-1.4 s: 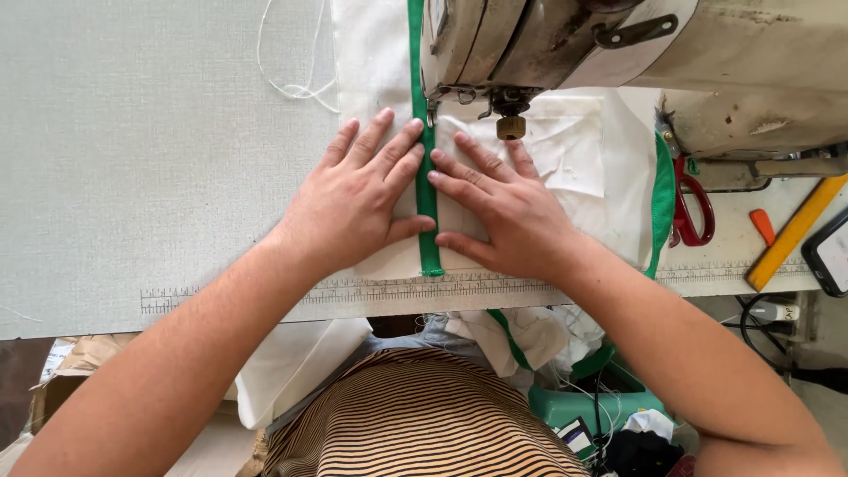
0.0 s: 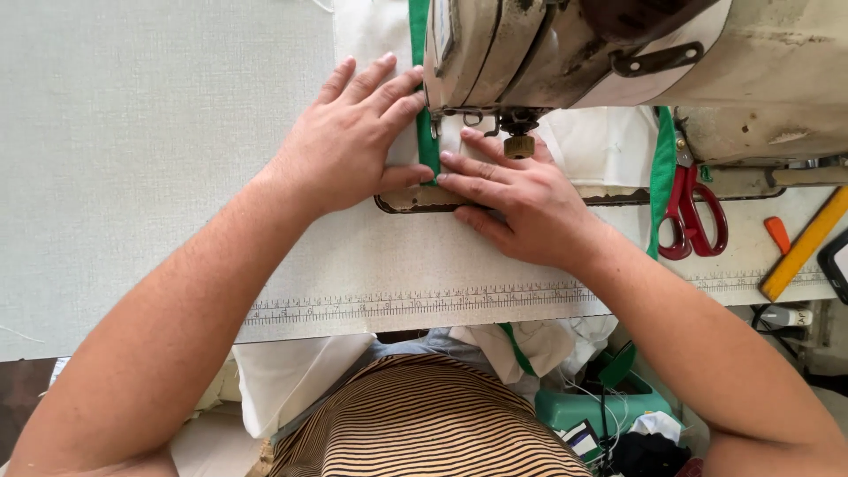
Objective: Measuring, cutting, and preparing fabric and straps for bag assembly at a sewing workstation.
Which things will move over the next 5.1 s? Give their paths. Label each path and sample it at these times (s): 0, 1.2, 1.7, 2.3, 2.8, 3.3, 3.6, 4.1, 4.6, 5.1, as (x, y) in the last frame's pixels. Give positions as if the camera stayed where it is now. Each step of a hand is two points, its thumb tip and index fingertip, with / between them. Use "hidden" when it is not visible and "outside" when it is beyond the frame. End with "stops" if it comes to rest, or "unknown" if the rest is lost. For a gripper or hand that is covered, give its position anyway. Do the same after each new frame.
white fabric bag panel with pocket: (484, 119) outside outside (222, 86) (212, 106) (189, 107) (195, 109) (200, 108) (205, 98) (204, 94)
long green strap: (425, 126) (422, 17) outside (197, 169) (198, 201) (175, 199) (179, 198) (184, 193) stops
red-handled scissors: (686, 186) (686, 186) (686, 186) (686, 186) (686, 186) (673, 163) (670, 196) (501, 299) (491, 304) (495, 312)
left hand: (433, 176)/(424, 97) outside outside (243, 191)/(209, 136) (258, 215)/(206, 149) (344, 229)/(346, 237) (349, 211)/(345, 222) (349, 202)/(358, 211) (369, 207)/(366, 211) (361, 217)/(370, 217)

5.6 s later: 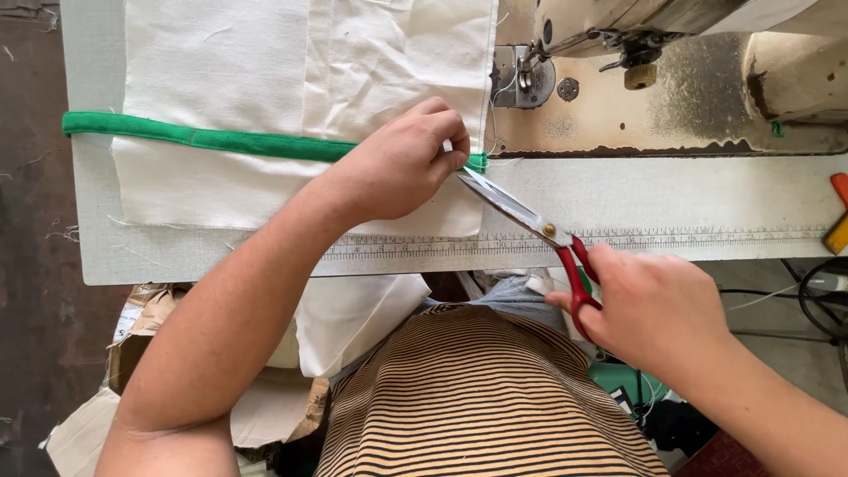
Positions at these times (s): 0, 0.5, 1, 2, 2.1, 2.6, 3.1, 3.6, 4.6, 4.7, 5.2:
white fabric bag panel with pocket: (307, 60) (246, 79) (222, 114) (208, 199) (237, 159) (314, 64) (331, 79) stops
long green strap: (292, 147) (247, 175) (248, 209) (249, 203) (339, 196) (433, 139) (430, 245) (456, 321) (478, 261) (461, 217) (448, 185)
red-handled scissors: (560, 241) (548, 289) (468, 209) (751, 112) stops
left hand: (461, 153)/(460, 158) (400, 175)/(364, 101) (392, 173)/(360, 112) (282, 97)/(232, 27) (374, 80)/(327, 8) (392, 46)/(381, 13) (433, 327)/(420, 324) (234, 443)/(259, 410) unknown
right hand: (554, 294)/(612, 288) (563, 337)/(576, 352) (483, 237)/(495, 271) (502, 203)/(488, 157) (610, 107)/(635, 132) (542, 97)/(536, 106) (500, 282)/(500, 300) (463, 325)/(473, 318) (495, 327)/(481, 317) (487, 298)/(464, 292) (473, 277)/(455, 269)

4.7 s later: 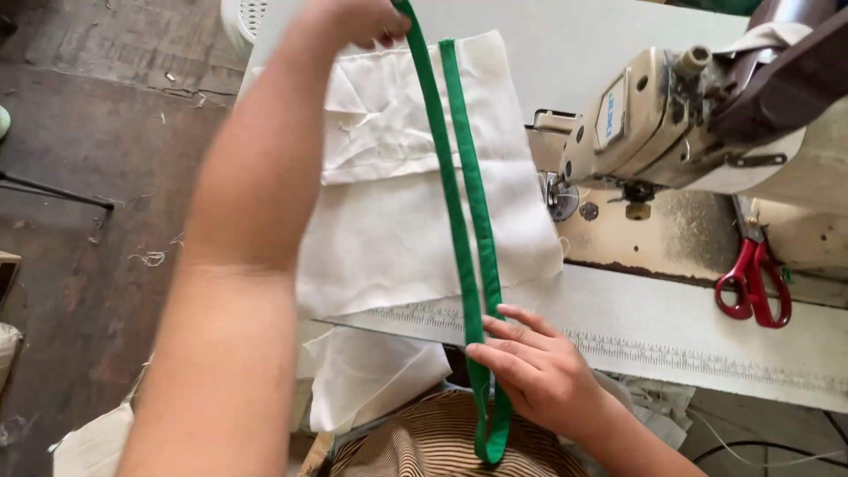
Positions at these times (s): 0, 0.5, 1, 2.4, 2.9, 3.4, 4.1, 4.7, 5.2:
white fabric bag panel with pocket: (411, 175) (411, 175) (411, 175) (411, 175) (411, 175) (411, 175) (388, 177) (390, 174) (374, 179)
long green strap: (482, 298) (475, 269) (474, 269) (484, 267) (480, 251) (461, 253) (454, 271) (465, 270) (466, 268)
orange tailor's chalk: outside outside outside outside outside outside outside (647, 281) (467, 233)
left hand: (400, 47)/(397, 55) (430, 60)/(415, 62) (431, 69)/(433, 61) unknown
right hand: (491, 366)/(472, 356) (483, 347)/(469, 338) (477, 349)/(470, 338) (496, 349)/(486, 340) (474, 313)/(470, 265) (449, 318)/(456, 257) (533, 301)/(528, 264) outside (479, 234)/(474, 232)

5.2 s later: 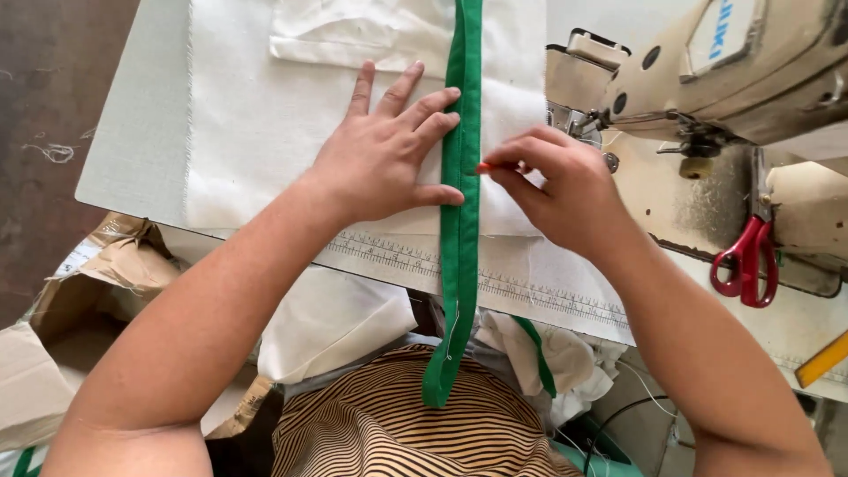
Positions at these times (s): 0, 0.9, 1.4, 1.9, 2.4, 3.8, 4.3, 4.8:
white fabric bag panel with pocket: (367, 73) (367, 73) (367, 73) (409, 129) (388, 131) (459, 339) (617, 313) (613, 317)
long green strap: (460, 212) (461, 221) (475, 225) (515, 245) (460, 212) (377, 321) (511, 299) (683, 287)
orange tailor's chalk: (485, 168) (444, 166) (717, 256) (792, 321) stops
left hand: (468, 201)/(457, 116) (467, 204)/(456, 115) (488, 210)/(471, 122) (477, 127)/(492, 127) (380, 191)/(372, 173) (418, 239)/(423, 204) (543, 226)/(567, 200) (544, 178)/(581, 173)
right hand: (493, 173)/(488, 170) (454, 168)/(450, 167) (717, 259)/(728, 247) (533, 273)/(537, 268) (448, 221)/(458, 223) (448, 279)/(461, 213) (542, 297)/(539, 265) (655, 281)/(633, 245)

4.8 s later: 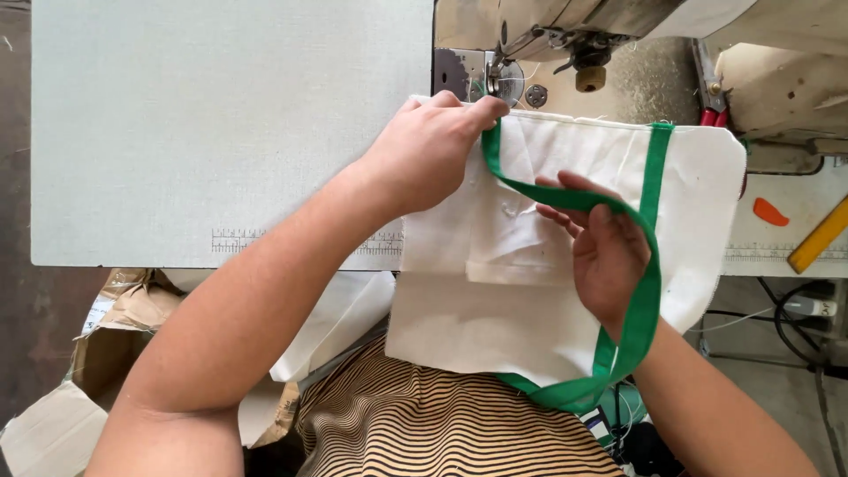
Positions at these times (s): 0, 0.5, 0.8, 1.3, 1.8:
white fabric bag panel with pocket: (556, 252) (566, 245) (568, 236) (562, 234) (561, 209)
long green strap: (616, 205) (486, 282) (489, 280) (480, 262) (479, 241)
left hand: (461, 130)/(496, 115) (472, 151)/(486, 133) (484, 178)/(486, 140) (481, 180)/(489, 131) (484, 181)/(484, 118)
right hand: (584, 206)/(559, 176) (476, 283)/(458, 248) (488, 277)/(461, 250) (471, 219)/(488, 151) (500, 89)/(510, 79)

